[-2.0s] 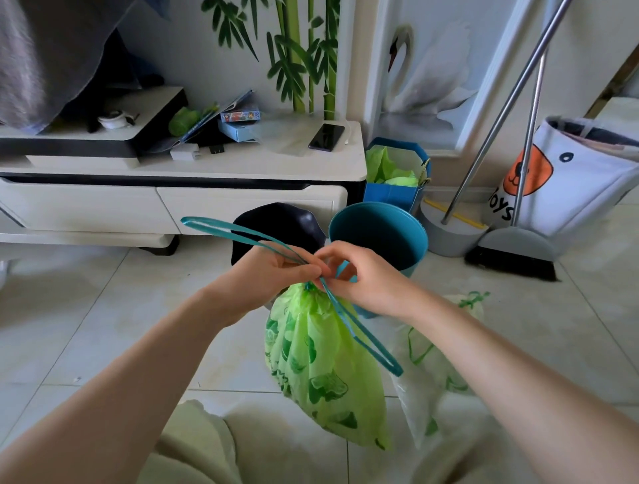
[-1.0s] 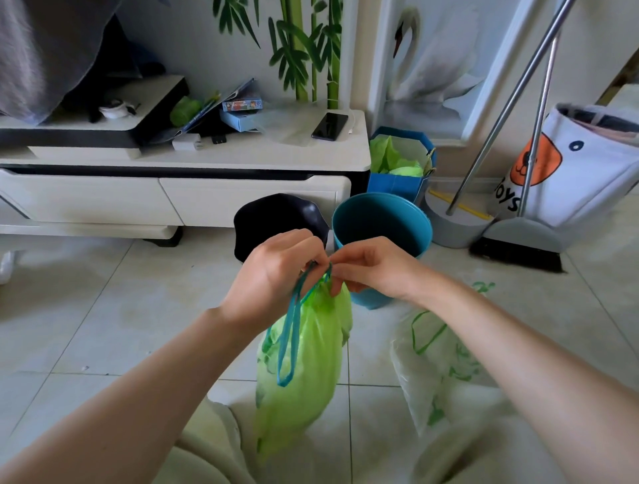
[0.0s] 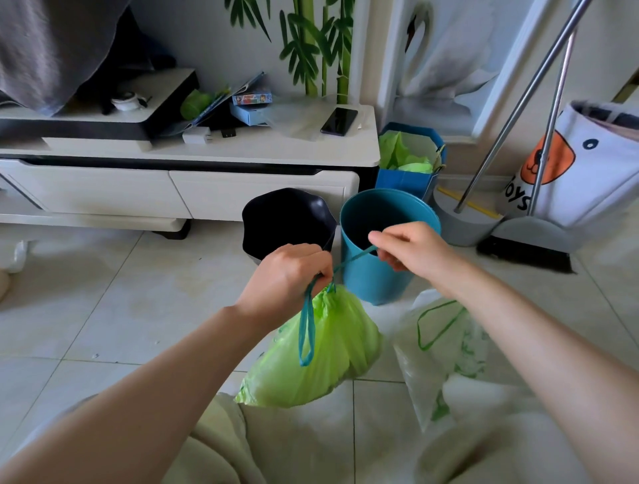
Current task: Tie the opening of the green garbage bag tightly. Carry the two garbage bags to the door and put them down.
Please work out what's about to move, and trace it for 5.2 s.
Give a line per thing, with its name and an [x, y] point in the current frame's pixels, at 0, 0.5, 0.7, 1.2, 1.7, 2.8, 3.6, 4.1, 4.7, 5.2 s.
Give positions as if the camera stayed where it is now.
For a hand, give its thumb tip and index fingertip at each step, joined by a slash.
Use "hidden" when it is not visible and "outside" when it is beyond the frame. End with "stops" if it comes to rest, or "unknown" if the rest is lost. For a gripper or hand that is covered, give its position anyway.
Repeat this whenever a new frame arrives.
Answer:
green garbage bag with blue drawstring: [315, 349] [304, 363] [304, 361] [306, 367] [306, 369] [318, 360] [325, 363] [325, 359] [325, 358] [351, 331]
white garbage bag with green print: [437, 354] [437, 354] [437, 354] [437, 354] [437, 354] [437, 354] [448, 348] [453, 343] [447, 354] [458, 329]
left hand: [313, 276]/[319, 280] [298, 301]/[295, 302] [278, 300]/[276, 301] [240, 306]/[235, 304] [299, 338]/[290, 339] [346, 240]/[360, 249] [350, 262]/[358, 270] [353, 258]/[361, 264] [358, 259]/[365, 264] [415, 231]/[425, 239]
right hand: [369, 234]/[382, 260] [374, 283]/[393, 294] [376, 277]/[399, 288] [387, 245]/[389, 248] [380, 243]/[383, 247] [362, 278]/[355, 280] [488, 283]/[494, 289] [472, 241]/[469, 246] [444, 298]/[447, 300] [473, 238]/[475, 256]

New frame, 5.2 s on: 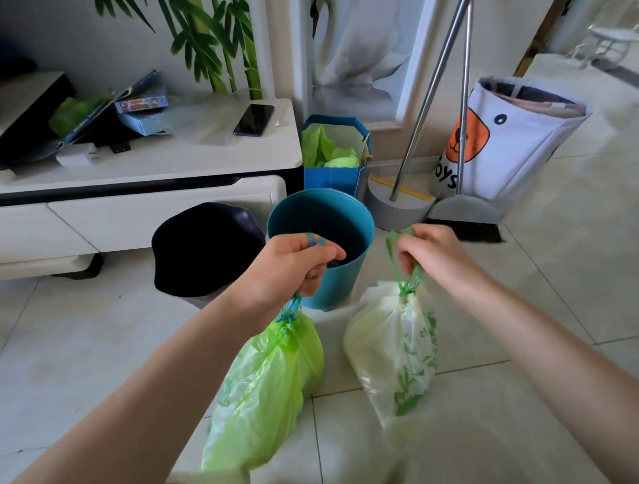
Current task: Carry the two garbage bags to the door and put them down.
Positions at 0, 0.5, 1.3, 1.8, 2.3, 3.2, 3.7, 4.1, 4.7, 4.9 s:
green garbage bag with blue drawstring: [268, 389] [353, 254] hidden hidden hidden hidden hidden hidden hidden hidden
white garbage bag with green print: [392, 349] [413, 274] hidden hidden hidden hidden hidden hidden hidden hidden
left hand: [330, 250]/[341, 258] [440, 181]/[429, 191] unknown
right hand: [396, 244]/[401, 264] [418, 170]/[431, 173] unknown

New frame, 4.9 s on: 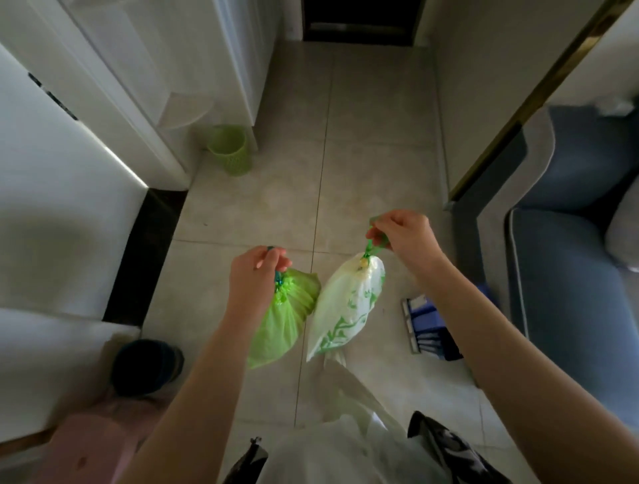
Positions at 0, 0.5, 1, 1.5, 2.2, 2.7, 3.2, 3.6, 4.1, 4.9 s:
green garbage bag with blue drawstring: [284, 316] [316, 137] [340, 33] outside outside outside outside outside outside outside
white garbage bag with green print: [346, 302] [363, 132] [379, 32] outside outside outside outside outside outside outside
left hand: [277, 253]/[289, 257] [319, 92]/[330, 88] [346, 2]/[352, 1] outside outside outside outside outside outside outside
right hand: [376, 224]/[367, 232] [389, 67]/[383, 69] outside outside outside outside outside outside outside outside

